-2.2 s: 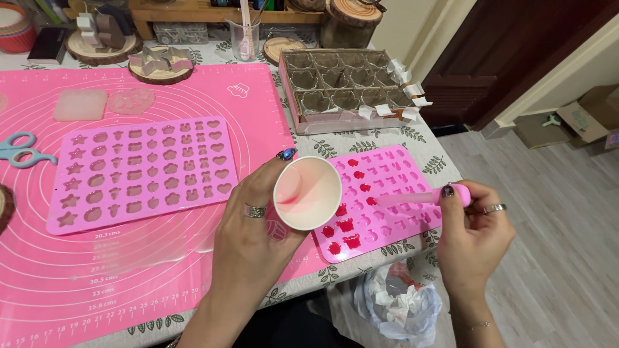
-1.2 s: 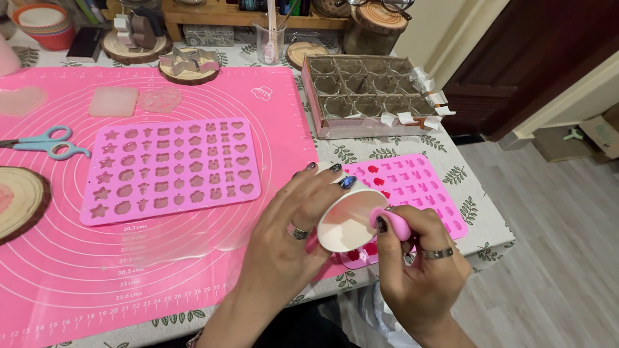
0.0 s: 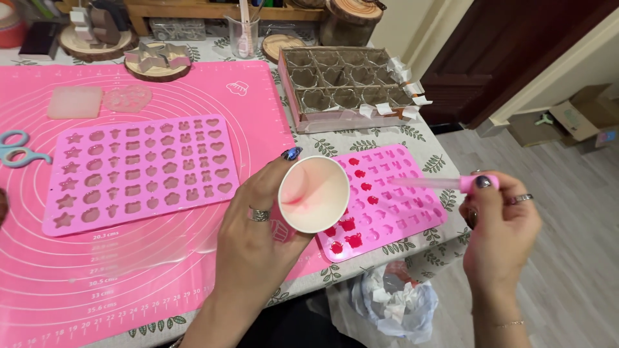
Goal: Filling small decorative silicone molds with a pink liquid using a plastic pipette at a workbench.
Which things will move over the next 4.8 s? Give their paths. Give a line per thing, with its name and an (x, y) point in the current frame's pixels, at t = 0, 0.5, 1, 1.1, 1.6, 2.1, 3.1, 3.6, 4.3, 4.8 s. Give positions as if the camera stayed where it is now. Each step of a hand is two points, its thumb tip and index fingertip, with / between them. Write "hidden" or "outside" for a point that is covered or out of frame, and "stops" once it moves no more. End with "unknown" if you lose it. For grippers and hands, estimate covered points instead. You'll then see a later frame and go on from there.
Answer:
white paper cup with pink liquid: (313, 195) (315, 194) (317, 195) (316, 195) (318, 196) (316, 195) (318, 209) (180, 230) (13, 272) outside
plastic pipette with pink bulb: (447, 183) (430, 195) (429, 199) (430, 199) (432, 200) (430, 202) (367, 215) (318, 180) (218, 204) (124, 245)
left hand: (319, 222)/(284, 162) (321, 221)/(284, 161) (321, 219)/(285, 162) (321, 220)/(284, 162) (320, 219)/(286, 165) (320, 220)/(285, 164) (320, 238)/(287, 176) (197, 286)/(120, 196) (57, 310)/outside (1, 303)/outside
right hand: (487, 179)/(480, 178) (455, 190)/(459, 184) (460, 194)/(462, 193) (460, 193)/(463, 194) (460, 198)/(465, 193) (459, 201)/(464, 199) (378, 229)/(392, 204) (366, 156)/(356, 155) (253, 194)/(249, 180) (169, 246)/(174, 213)

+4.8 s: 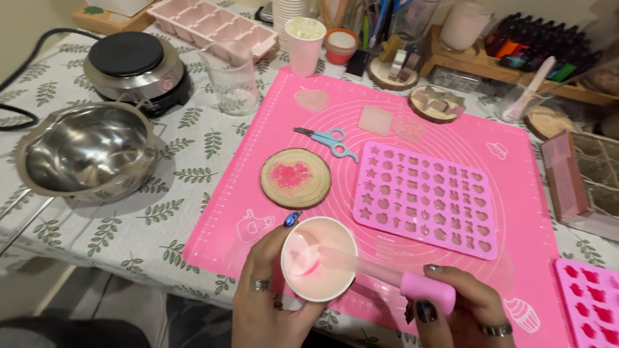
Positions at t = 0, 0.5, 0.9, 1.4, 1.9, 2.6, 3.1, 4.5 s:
white paper cup with pink liquid: (319, 260) (300, 246) (298, 228) (237, 175) (218, 137) (242, 172) stops
plastic pipette with pink bulb: (385, 275) (382, 264) (377, 249) (392, 181) (374, 175) (391, 153) (368, 91) (491, 205)
left hand: (332, 286)/(288, 228) (312, 272)/(268, 213) (314, 257)/(266, 194) (260, 200)/(213, 148) (244, 162)/(198, 116) outside outside (163, 290)/(143, 223)
right hand: (428, 301)/(442, 275) (443, 286)/(435, 259) (421, 264)/(423, 237) (427, 214)/(428, 196) (405, 209)/(406, 188) (422, 187)/(417, 170) (402, 100)/(389, 100) (517, 227)/(496, 217)

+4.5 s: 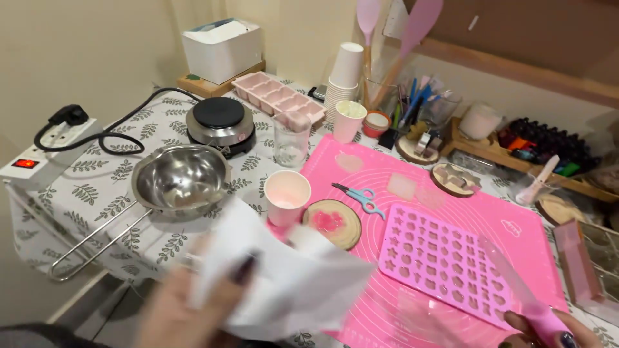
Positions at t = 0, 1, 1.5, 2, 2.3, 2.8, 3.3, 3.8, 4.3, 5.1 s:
plastic pipette with pink bulb: (522, 292) outside outside outside outside outside outside outside outside outside
white paper tissue: (280, 276) outside outside (338, 322) outside (380, 343) (383, 332) (386, 332) (385, 339) (391, 340)
left hand: (237, 287)/(230, 235) (348, 328)/(355, 289) (359, 326)/(376, 330) (315, 315)/(325, 282) (364, 343)/(383, 318) (362, 324)/(379, 318) (363, 314)/(385, 311) (370, 320)/(384, 322) (367, 320)/(382, 322) (392, 346)/(400, 347)
right hand: (551, 322)/(529, 306) outside outside outside outside outside outside outside outside outside

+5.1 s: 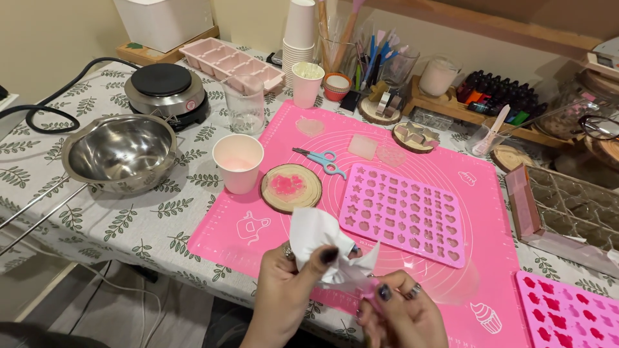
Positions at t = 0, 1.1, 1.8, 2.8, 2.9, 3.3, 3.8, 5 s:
plastic pipette with pink bulb: (368, 286) (402, 270) (393, 259) (398, 258) (396, 258) (395, 253) (395, 237) (415, 272)
white paper tissue: (329, 249) (370, 313) (366, 315) (373, 298) (376, 297) (374, 323) (362, 296) (359, 281)
left hand: (329, 252)/(339, 255) (347, 274)/(370, 281) (364, 294)/(383, 309) (302, 255)/(356, 243) (300, 254)/(357, 243) (371, 298)/(377, 290) (365, 269)/(362, 264) (358, 278)/(357, 262)
right hand: (381, 294)/(375, 294) (410, 248)/(412, 257) (399, 248)/(393, 246) (427, 224)/(411, 227) (424, 225)/(409, 227) (390, 256)/(388, 245) (390, 236)/(387, 235) (437, 279)/(430, 266)

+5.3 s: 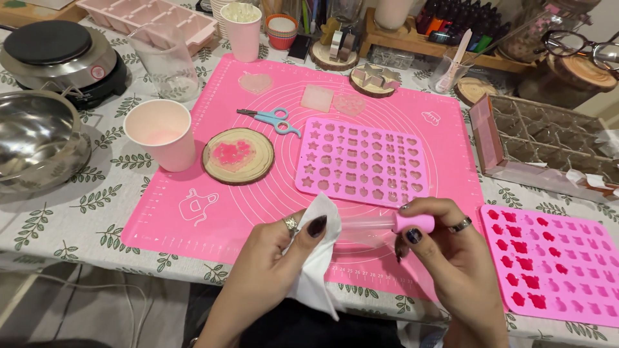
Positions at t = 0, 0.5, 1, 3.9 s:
plastic pipette with pink bulb: (385, 223) (363, 226) (381, 206) (445, 59)
white paper tissue: (317, 253) (299, 273) (252, 238) (182, 239)
left hand: (317, 228)/(311, 255) (322, 232)/(321, 226) (216, 200)/(242, 214) (148, 234)/(139, 225)
right hand: (409, 236)/(407, 216) (389, 232)/(381, 214) (420, 214)/(415, 195) (255, 108)/(240, 80)

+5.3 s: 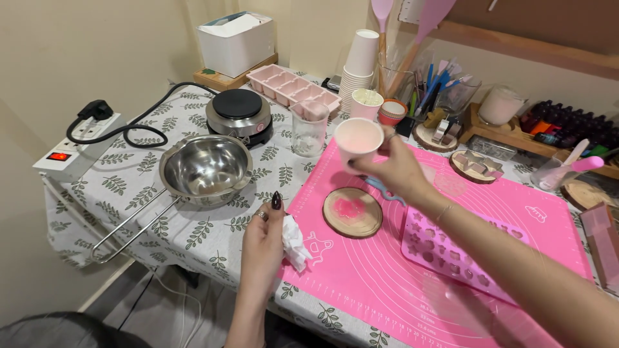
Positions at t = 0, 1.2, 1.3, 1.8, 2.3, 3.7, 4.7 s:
white paper cup with pink liquid: (358, 145) (400, 136) stops
white paper tissue: (294, 243) (301, 254) (306, 257) (294, 259) (312, 272) (357, 220) (346, 224)
left hand: (276, 204)/(293, 217) (289, 216)/(293, 217) (296, 213)/(300, 215) (290, 218)/(289, 208) (309, 231)/(310, 218) (364, 206)/(348, 160) (353, 210)/(333, 166)
right hand: (353, 164)/(365, 126) (488, 219)/(490, 206) (459, 210)/(462, 200) (361, 167)/(359, 144) (479, 241)/(474, 216) (498, 158)/(504, 148) (469, 62)/(470, 62)

